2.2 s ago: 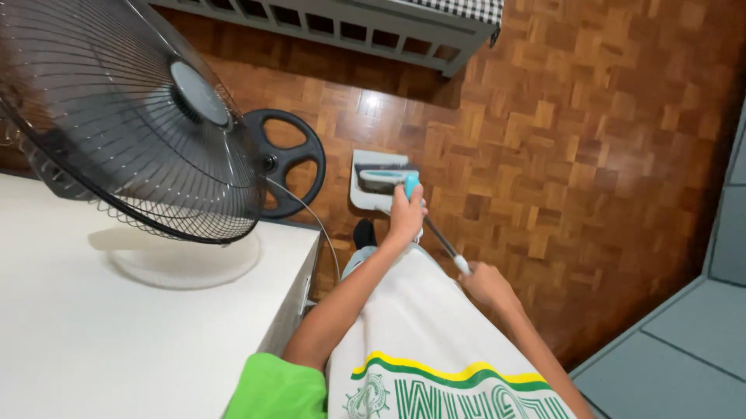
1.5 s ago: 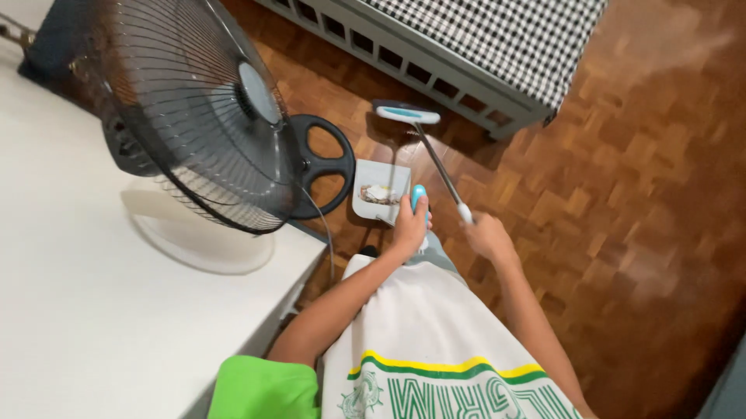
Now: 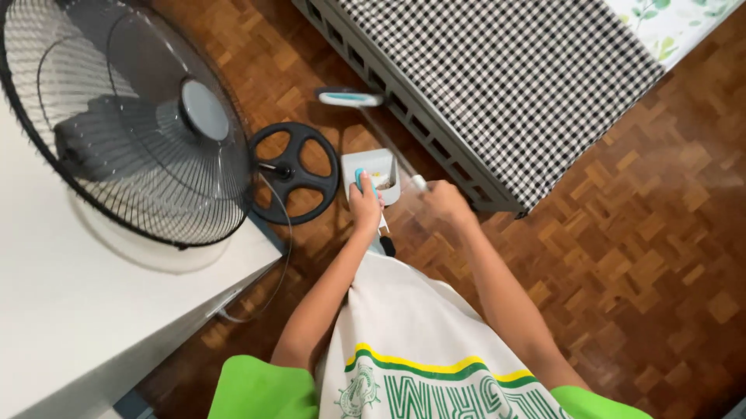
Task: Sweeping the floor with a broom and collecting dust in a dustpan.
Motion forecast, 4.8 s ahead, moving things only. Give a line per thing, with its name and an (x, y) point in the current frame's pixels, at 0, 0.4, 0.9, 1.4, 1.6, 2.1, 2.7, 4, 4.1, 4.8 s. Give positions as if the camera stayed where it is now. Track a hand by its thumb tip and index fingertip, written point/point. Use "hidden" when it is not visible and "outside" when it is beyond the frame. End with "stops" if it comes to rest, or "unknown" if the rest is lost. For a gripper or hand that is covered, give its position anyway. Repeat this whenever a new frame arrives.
white and blue long-handled broom: (381, 135) (383, 173) (381, 153) (361, 60) (360, 64) (390, 78) (315, 27) outside outside outside
gray dustpan with blue-grip handle: (371, 178) (358, 159) (347, 135) (343, 93) (345, 75) (348, 59) (314, 51) outside outside outside
left hand: (363, 174)/(371, 187) (364, 143)/(370, 157) (353, 125)/(365, 140) (358, 94)/(368, 112) (358, 85)/(369, 99) (357, 61)/(369, 76) (330, 44)/(340, 58) outside outside outside
right hand: (421, 194)/(423, 194) (427, 233)/(435, 228) (430, 206)/(436, 202) (424, 99)/(437, 104) (418, 94)/(424, 97) (457, 94)/(463, 97) (372, 64)/(377, 62) outside outside outside

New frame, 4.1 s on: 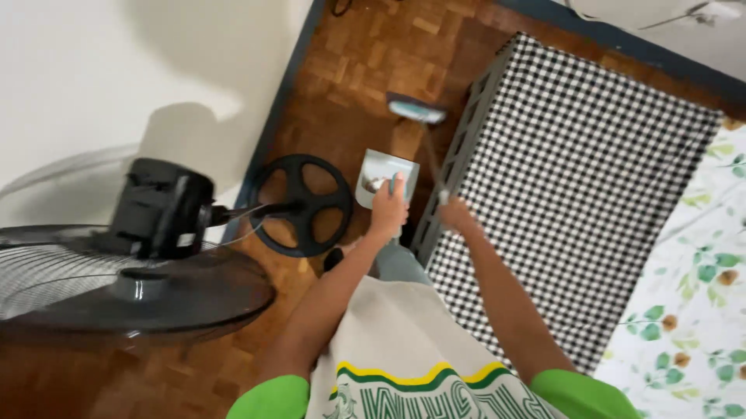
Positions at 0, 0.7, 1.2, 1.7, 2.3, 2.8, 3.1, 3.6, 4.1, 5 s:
white and blue long-handled broom: (430, 149) (462, 179) (451, 91) (422, 158) (417, 121) (338, 59) (383, 95) (429, 32) (475, 14) (457, 23)
gray dustpan with blue-grip handle: (387, 182) (419, 158) (400, 136) (385, 115) (359, 105) (329, 94) (339, 78) (361, 56) outside outside
left hand: (398, 177)/(402, 194) (418, 163)/(413, 171) (412, 127)/(416, 150) (407, 116)/(411, 136) (377, 99)/(387, 120) (335, 78)/(353, 91) (333, 70)/(354, 82) (357, 51)/(369, 68) outside/(414, 16) outside
right hand: (443, 205)/(449, 205) (502, 246)/(503, 244) (469, 153)/(469, 157) (441, 215)/(450, 214) (458, 177)/(466, 177) (386, 87)/(392, 84) (443, 110)/(449, 114) (519, 42)/(520, 56) (498, 61)/(506, 76) (489, 71)/(482, 91)

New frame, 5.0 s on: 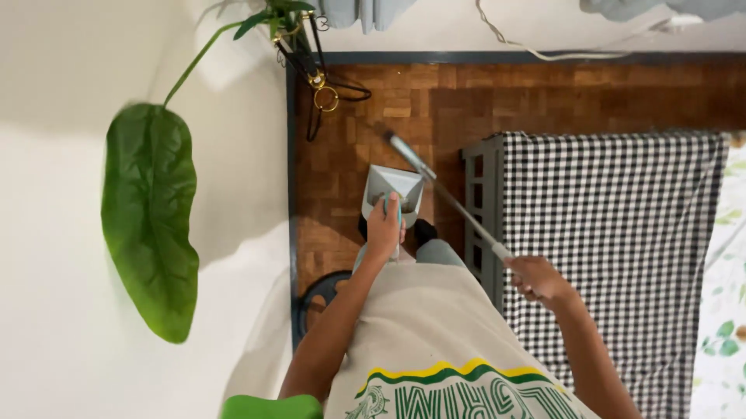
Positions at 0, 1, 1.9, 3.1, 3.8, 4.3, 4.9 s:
white and blue long-handled broom: (457, 206) (462, 164) (479, 113) (464, 116) (480, 116) (518, 92) (538, 88)
gray dustpan with blue-grip handle: (392, 197) (426, 119) (444, 67) (452, 57) (519, 47) (526, 47) (548, 10)
left hand: (393, 194)/(399, 211) (432, 124)/(421, 124) (446, 102)/(435, 102) (472, 74)/(452, 90) (526, 63)/(506, 76) (515, 58)/(497, 70) (551, 38)/(522, 51)
right hand: (509, 259)/(506, 267) (488, 223)/(491, 233) (478, 161)/(475, 169) (444, 167)/(435, 174) (457, 157)/(447, 170) (508, 145)/(500, 155) (494, 115)/(485, 122)

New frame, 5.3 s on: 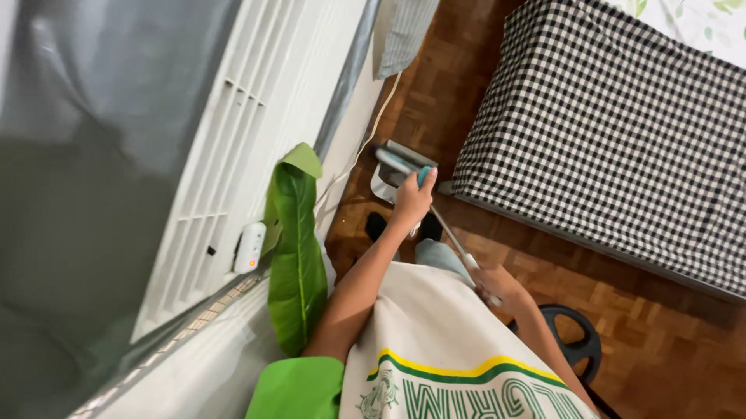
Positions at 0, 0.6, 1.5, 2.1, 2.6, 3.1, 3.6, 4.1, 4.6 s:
white and blue long-handled broom: (438, 216) (457, 161) (478, 148) (461, 74) (457, 120) (519, 2) (518, 35) (519, 25) outside
gray dustpan with blue-grip handle: (401, 175) (398, 174) (441, 112) (441, 82) (441, 67) (464, 33) (505, 5) outside outside
left hand: (433, 169)/(426, 186) (433, 168)/(426, 187) (457, 97)/(452, 118) (455, 75)/(452, 92) (458, 68)/(454, 88) (468, 41)/(467, 58) (501, 7)/(500, 26) outside outside
right hand: (474, 275)/(474, 285) (493, 229)/(488, 238) (522, 181)/(518, 190) (462, 134)/(461, 145) (486, 171)/(481, 179) (530, 70)/(522, 85) (528, 107)/(528, 116) (539, 84)/(531, 97) (498, 50)/(495, 68)

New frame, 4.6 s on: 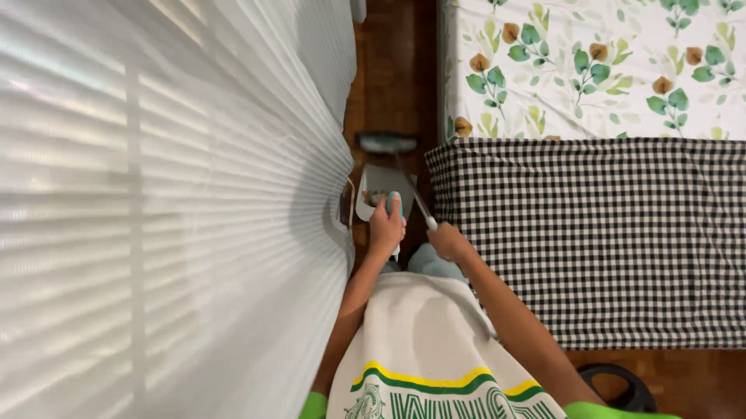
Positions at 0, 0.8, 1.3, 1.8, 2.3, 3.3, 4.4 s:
white and blue long-handled broom: (409, 180) (431, 100) (440, 95) (436, 101) (422, 5) (423, 52) outside
gray dustpan with blue-grip handle: (385, 194) (404, 133) (416, 82) (400, 69) (385, 50) (399, 13) outside
left hand: (395, 198)/(400, 211) (399, 141)/(406, 152) (405, 88)/(412, 103) (393, 61)/(398, 78) (388, 38)/(393, 58) (396, 18)/(398, 40) outside
right hand: (434, 231)/(439, 239) (476, 152)/(474, 164) (481, 156)/(481, 159) (485, 144)/(485, 157) (452, 63)/(453, 80) (456, 86)/(463, 100) outside

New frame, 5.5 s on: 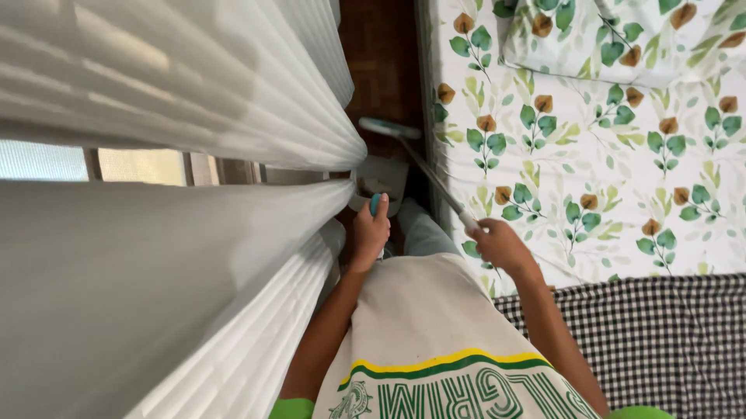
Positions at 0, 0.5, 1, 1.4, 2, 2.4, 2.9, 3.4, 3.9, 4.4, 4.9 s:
white and blue long-handled broom: (430, 176) (412, 94) (436, 146) (432, 71) (401, 97) (407, 67) outside (404, 3) outside outside outside
gray dustpan with blue-grip handle: (380, 186) (389, 147) (399, 122) (398, 84) (374, 58) (368, 38) outside outside outside outside outside
left hand: (383, 196)/(388, 217) (390, 142)/(394, 163) (390, 116)/(396, 137) (390, 84)/(397, 106) (372, 35)/(379, 62) (364, 24)/(372, 49) outside outside outside outside outside
right hand: (474, 230)/(477, 229) (435, 151)/(439, 154) (493, 174)/(491, 182) (479, 112)/(481, 130) (435, 146)/(443, 156) (457, 99)/(460, 116) (421, 12)/(433, 24) (446, 51)/(454, 64) outside (411, 41)/(418, 39) (468, 18)/(466, 35)

